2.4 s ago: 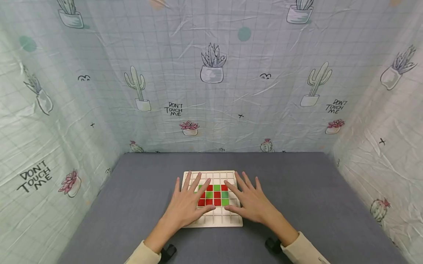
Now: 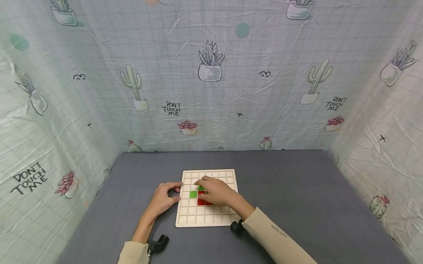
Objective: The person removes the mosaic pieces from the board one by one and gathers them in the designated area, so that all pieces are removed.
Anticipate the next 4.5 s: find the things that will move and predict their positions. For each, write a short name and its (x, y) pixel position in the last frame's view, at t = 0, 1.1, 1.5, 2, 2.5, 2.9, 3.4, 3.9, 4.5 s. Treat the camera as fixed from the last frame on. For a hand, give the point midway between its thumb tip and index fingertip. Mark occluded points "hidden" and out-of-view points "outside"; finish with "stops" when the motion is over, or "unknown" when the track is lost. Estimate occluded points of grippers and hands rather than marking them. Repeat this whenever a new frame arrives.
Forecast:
green square mosaic tile: (193, 194) (193, 194) (193, 195) (192, 195) (193, 195) (193, 193) (210, 187) (229, 181) (244, 175)
right hand: (195, 191) (190, 195) (190, 195) (190, 193) (190, 192) (191, 190) (207, 184) (227, 178) (243, 172)

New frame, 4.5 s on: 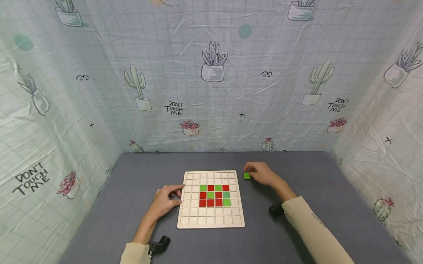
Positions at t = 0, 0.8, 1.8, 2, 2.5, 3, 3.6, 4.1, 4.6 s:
right hand: (245, 173) (246, 173) (246, 174) (246, 174) (247, 174) (249, 174) (226, 180) (207, 185) (202, 188)

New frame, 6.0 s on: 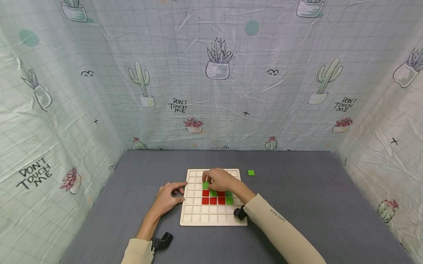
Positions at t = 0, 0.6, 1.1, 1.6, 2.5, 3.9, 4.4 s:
green square mosaic tile: (206, 186) (206, 186) (210, 183) (226, 178) (258, 172) (263, 174) (263, 173)
right hand: (204, 186) (204, 183) (208, 180) (224, 175) (258, 169) (261, 174) (262, 174)

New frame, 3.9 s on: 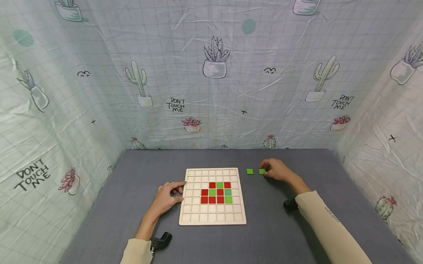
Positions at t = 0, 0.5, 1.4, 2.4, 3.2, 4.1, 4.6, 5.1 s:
right hand: (260, 172) (260, 172) (252, 170) (209, 187) (202, 193) stops

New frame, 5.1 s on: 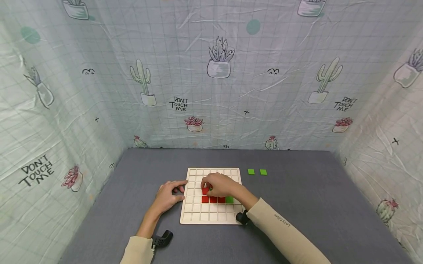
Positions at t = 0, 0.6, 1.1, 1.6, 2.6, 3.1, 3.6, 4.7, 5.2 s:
red square mosaic tile: (206, 191) (211, 185) (226, 179) (245, 174) (270, 172) (274, 172) stops
right hand: (203, 193) (208, 186) (224, 180) (244, 175) (270, 173) (274, 173) stops

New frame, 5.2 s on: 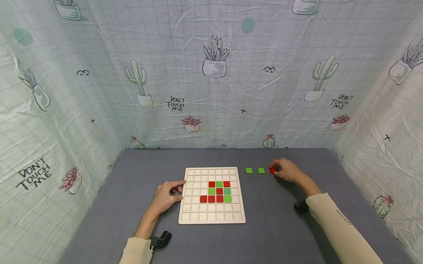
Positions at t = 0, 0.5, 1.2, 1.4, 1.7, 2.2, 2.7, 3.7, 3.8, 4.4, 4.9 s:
right hand: (271, 172) (272, 171) (270, 170) (267, 169) (259, 169) (245, 171) (231, 177) (204, 192) (202, 194) (199, 199) (200, 201)

